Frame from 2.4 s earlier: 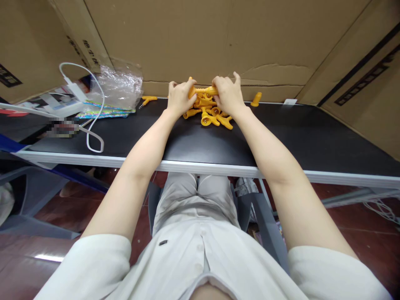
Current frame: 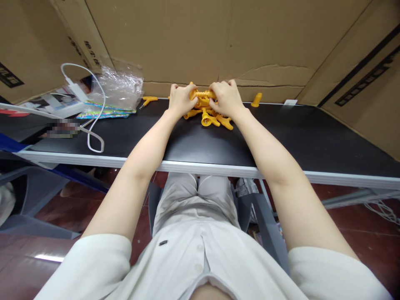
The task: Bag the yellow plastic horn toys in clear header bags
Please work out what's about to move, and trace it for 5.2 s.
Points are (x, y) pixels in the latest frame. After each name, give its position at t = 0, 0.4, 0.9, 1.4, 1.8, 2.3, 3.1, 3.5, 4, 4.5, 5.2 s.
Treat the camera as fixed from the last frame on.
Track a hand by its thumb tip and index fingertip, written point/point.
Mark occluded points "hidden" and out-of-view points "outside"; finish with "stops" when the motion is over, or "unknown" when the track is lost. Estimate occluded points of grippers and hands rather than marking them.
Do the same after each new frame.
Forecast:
yellow T-handle corkscrew: (193, 92) (195, 97) (192, 97) (188, 89) (188, 89) (188, 87) (186, 83) (181, 76) (150, 72) (150, 94) (152, 99)
yellow horn-shaped sleeve: (211, 94) (210, 94) (223, 90) (269, 101) (266, 102) (265, 100) (264, 99) (257, 99) stops
left hand: (194, 98)/(197, 91) (195, 100)/(198, 96) (190, 100)/(193, 97) (189, 98)/(193, 93) (189, 97)/(194, 92) (189, 97)/(194, 91) (183, 98)/(192, 90) (185, 92)/(190, 78) (165, 92)/(162, 78) (157, 105)/(157, 99) (161, 109)/(156, 101)
right hand: (211, 98)/(207, 93) (214, 93)/(207, 95) (218, 86)/(219, 87) (266, 101)/(272, 99) (268, 105)/(262, 106) (257, 110)/(261, 108) (262, 106)/(259, 106) (259, 107)/(255, 107) (256, 107)/(255, 106) (255, 109)/(254, 107) (253, 101)/(252, 103)

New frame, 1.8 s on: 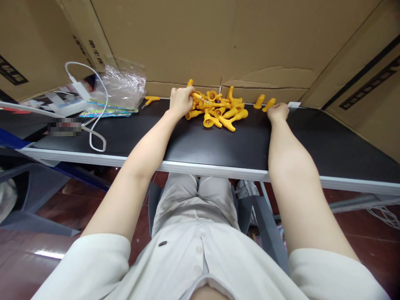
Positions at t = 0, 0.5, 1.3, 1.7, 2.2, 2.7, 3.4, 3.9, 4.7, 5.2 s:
yellow T-handle corkscrew: (191, 89) (191, 88) (189, 83) (184, 76) (153, 72) (153, 93) (154, 99) stops
yellow horn-shaped sleeve: (269, 104) (268, 102) (266, 101) (260, 100) stops
yellow T-handle corkscrew: (231, 95) (231, 95) (231, 95) (231, 95) (231, 95) (231, 95) (231, 95) (232, 94) (232, 83) (196, 90)
yellow horn-shaped sleeve: (239, 102) (239, 102) (239, 102) (239, 102) (239, 102) (239, 102) (239, 102) (240, 103) (246, 89) (217, 91)
left hand: (191, 98)/(196, 93) (191, 97)/(196, 91) (185, 98)/(194, 90) (187, 93)/(193, 78) (168, 92)/(165, 78) (159, 104)/(159, 99) (162, 109)/(158, 101) (176, 104)/(174, 91) (193, 93)/(191, 74) (197, 97)/(203, 79)
right hand: (271, 107)/(265, 108) (260, 112)/(264, 110) (265, 108)/(262, 108) (261, 109)/(258, 108) (258, 109)/(257, 108) (257, 110)/(257, 109) (255, 102)/(255, 105) (234, 105)/(239, 107) (244, 96)/(246, 90) (212, 96)/(214, 88)

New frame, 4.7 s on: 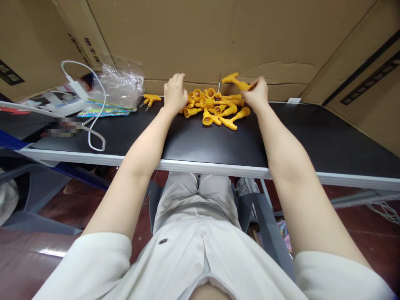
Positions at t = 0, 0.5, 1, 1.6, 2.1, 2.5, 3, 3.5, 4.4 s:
yellow T-handle corkscrew: (231, 79) (195, 88) (197, 84) (198, 85) (197, 92) (199, 100) (197, 96) (197, 96) (198, 99)
yellow horn-shaped sleeve: (246, 86) (216, 89) (213, 91) (215, 88) (214, 90) (216, 92) (217, 96) stops
left hand: (191, 90)/(189, 71) (196, 94)/(201, 76) (198, 95)/(202, 84) (200, 94)/(203, 68) (201, 98)/(201, 83) (202, 101)/(204, 101) (201, 99)/(201, 90) (201, 99)/(201, 90) (199, 104)/(200, 101)
right hand: (243, 93)/(246, 86) (211, 94)/(213, 85) (214, 93)/(211, 90) (214, 91)/(212, 88) (218, 86)/(213, 90) (222, 88)/(214, 90) (217, 98)/(215, 94) (215, 99)/(216, 93) (215, 98)/(211, 92)

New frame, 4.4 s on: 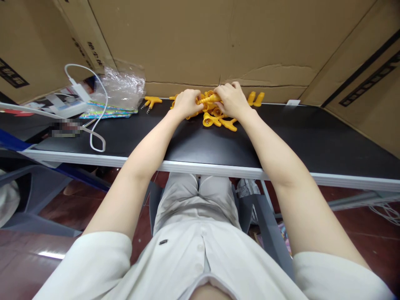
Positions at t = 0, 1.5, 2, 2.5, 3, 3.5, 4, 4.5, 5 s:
yellow T-handle corkscrew: (198, 101) (167, 74) (165, 83) (155, 94) (159, 97) (161, 101) stops
yellow horn-shaped sleeve: (214, 97) hidden (245, 97) stops
yellow T-handle corkscrew: (228, 124) (228, 124) (228, 124) (228, 124) (228, 124) (228, 124) (228, 124) (244, 112) (212, 99)
yellow horn-shaped sleeve: hidden (242, 115) (242, 115) (242, 115) (242, 115) (242, 115) (243, 114) (258, 93) (228, 80)
left hand: (199, 106)/(201, 103) (186, 91)/(178, 70) (170, 92)/(169, 85) (162, 104)/(161, 98) (173, 106)/(163, 104) (166, 110)/(158, 102) (167, 110)/(156, 103) (190, 86)/(187, 79) (215, 103)/(219, 91)

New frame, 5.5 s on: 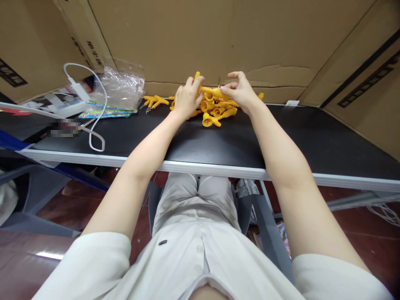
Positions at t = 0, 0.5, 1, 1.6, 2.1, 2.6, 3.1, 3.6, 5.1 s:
yellow T-handle corkscrew: (198, 85) (199, 87) (199, 97) (199, 96) (202, 100) (200, 101) (198, 100) (200, 99) (176, 71)
yellow horn-shaped sleeve: (217, 92) (214, 99) (211, 94) (216, 94) (218, 94) (219, 98) (218, 98) (218, 95) (269, 103)
left hand: (200, 95)/(205, 82) (197, 97)/(206, 88) (199, 102)/(204, 96) (197, 103)/(202, 93) (204, 105)/(204, 104) (202, 109)/(202, 103) (199, 107)/(201, 97) (201, 106)/(200, 100) (192, 87)/(190, 70)
right hand: (212, 86)/(218, 82) (208, 106)/(209, 103) (215, 91)/(207, 95) (214, 96)/(212, 91) (221, 88)/(214, 89) (219, 97)/(218, 94) (216, 102)/(214, 97) (218, 95)/(215, 93) (263, 110)/(261, 110)

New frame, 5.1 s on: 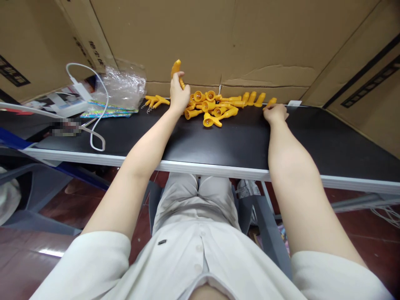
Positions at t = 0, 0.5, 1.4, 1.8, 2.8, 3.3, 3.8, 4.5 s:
yellow T-handle corkscrew: (177, 71) (157, 76) (160, 94) (163, 99) hidden hidden (165, 101) (165, 101)
yellow horn-shaped corkscrew with sleeve: (236, 103) (236, 103) (236, 103) (236, 103) (236, 104) (238, 104) (236, 86) (212, 82)
yellow horn-shaped corkscrew with sleeve: (231, 99) (231, 99) (231, 99) (231, 99) (231, 99) (231, 99) (230, 80) (220, 118)
left hand: (193, 87)/(191, 69) (173, 93)/(171, 84) (164, 105)/(164, 99) (162, 107)/(161, 103) (169, 106)/(169, 101) (178, 99)/(180, 93) (194, 98)/(200, 81) (203, 98)/(207, 79)
right hand: (265, 110)/(262, 110) (261, 111)/(266, 109) (260, 109)/(265, 107) (259, 110)/(265, 107) (239, 110)/(238, 103) (241, 106)/(243, 101) (240, 86)/(237, 80) (225, 84)/(219, 76)

